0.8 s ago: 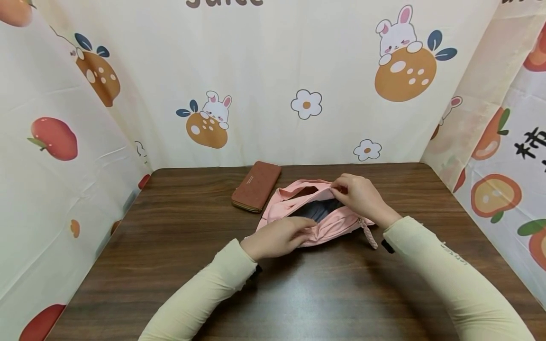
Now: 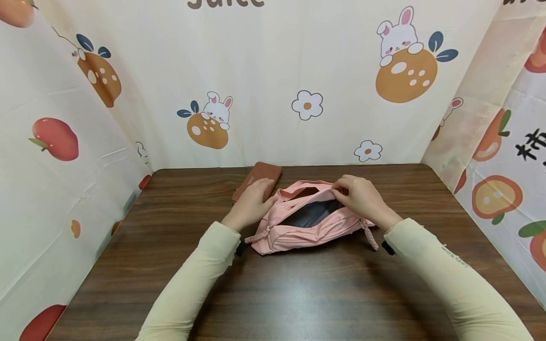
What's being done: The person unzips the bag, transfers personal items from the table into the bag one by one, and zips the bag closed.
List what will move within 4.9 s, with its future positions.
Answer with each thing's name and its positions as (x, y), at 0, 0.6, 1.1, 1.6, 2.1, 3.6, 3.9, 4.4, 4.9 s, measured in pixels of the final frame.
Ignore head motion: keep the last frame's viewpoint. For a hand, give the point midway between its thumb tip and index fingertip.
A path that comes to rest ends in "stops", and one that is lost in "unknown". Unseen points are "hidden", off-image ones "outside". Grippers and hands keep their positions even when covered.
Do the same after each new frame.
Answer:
pink fabric waist bag: (311, 217) (312, 217) (312, 217) (313, 217) (312, 216) (308, 207) (310, 205) (312, 207) (314, 211)
brown leather wallet: (258, 185) (258, 186) (258, 186) (259, 186) (261, 188) (314, 220) (322, 230) (326, 223) (323, 220)
left hand: (275, 189) (261, 194) (259, 194) (259, 193) (259, 192) (296, 234) (305, 240) (312, 233) (311, 229)

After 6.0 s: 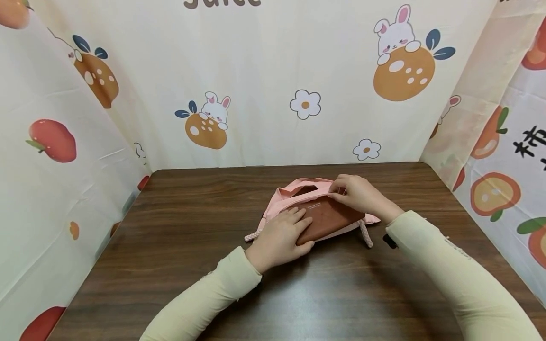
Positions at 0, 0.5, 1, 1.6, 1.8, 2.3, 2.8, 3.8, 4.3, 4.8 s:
brown leather wallet: (321, 218) (319, 222) (320, 222) (319, 222) (319, 221) (314, 213) (312, 214) (309, 204) (317, 200) (317, 199)
left hand: (313, 232) (314, 233) (315, 230) (316, 231) (312, 227) (302, 224) (301, 221) (296, 207) stops
right hand: (330, 196) (297, 203) (292, 205) (290, 203) (290, 206) (294, 208) (290, 206) (313, 212) (300, 225) (301, 224)

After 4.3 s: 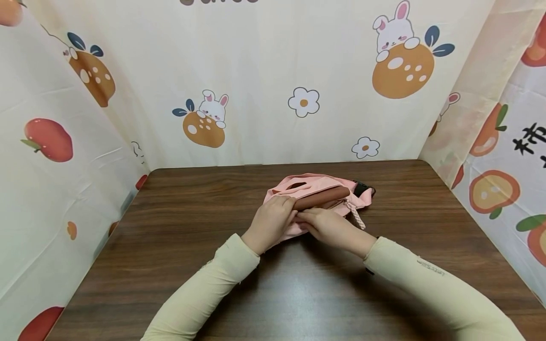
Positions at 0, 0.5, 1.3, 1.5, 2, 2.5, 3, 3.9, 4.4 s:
left hand: (295, 208) (296, 207) (293, 206) (295, 208) (298, 208) (298, 208) (301, 215) (302, 218) (307, 222)
right hand: (298, 224) (299, 223) (299, 229) (299, 225) (302, 230) (301, 225) (298, 224) (302, 226) (311, 232)

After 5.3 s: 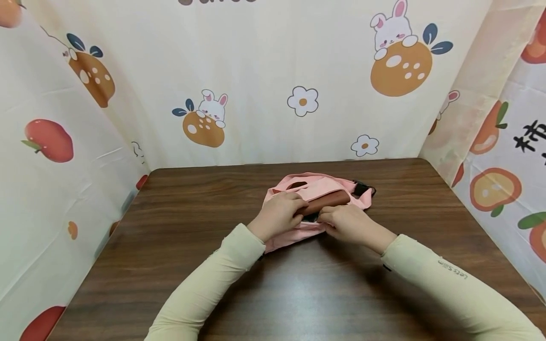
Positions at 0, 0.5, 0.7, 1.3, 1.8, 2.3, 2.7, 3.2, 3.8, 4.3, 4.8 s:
brown leather wallet: (320, 204) (323, 196) (324, 197) (316, 200) (312, 201) (310, 199) (313, 200) (311, 202) (295, 204) stops
left hand: (304, 211) (309, 209) (308, 207) (300, 208) (298, 209) (300, 207) (305, 208) (304, 210) (297, 217) (287, 216) (273, 223)
right hand: (323, 227) (322, 220) (321, 217) (327, 218) (330, 218) (338, 213) (339, 211) (335, 211) (331, 208) stops

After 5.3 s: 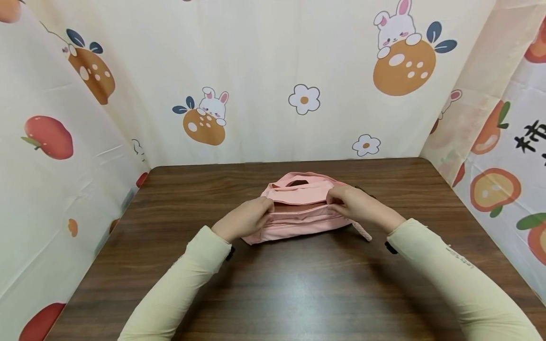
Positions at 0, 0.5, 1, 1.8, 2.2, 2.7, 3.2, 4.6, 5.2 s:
left hand: (271, 217) (256, 210) (253, 222) (247, 211) (245, 203) (246, 197) (247, 195) (261, 219) (260, 221)
right hand: (331, 209) (325, 210) (319, 210) (319, 209) (301, 204) (264, 196) (247, 203) (256, 202) (272, 198)

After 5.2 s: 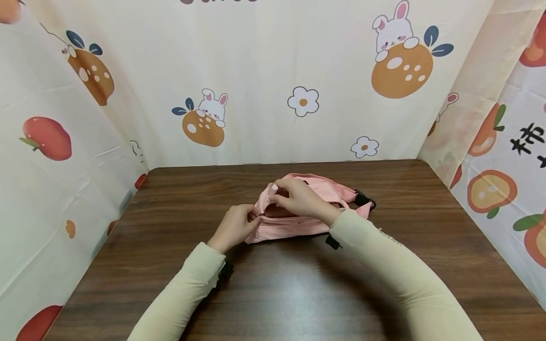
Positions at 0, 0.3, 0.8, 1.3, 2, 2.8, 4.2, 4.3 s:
right hand: (272, 199) (274, 197) (276, 194) (267, 196) (264, 196) (288, 193) (368, 187) (371, 190)

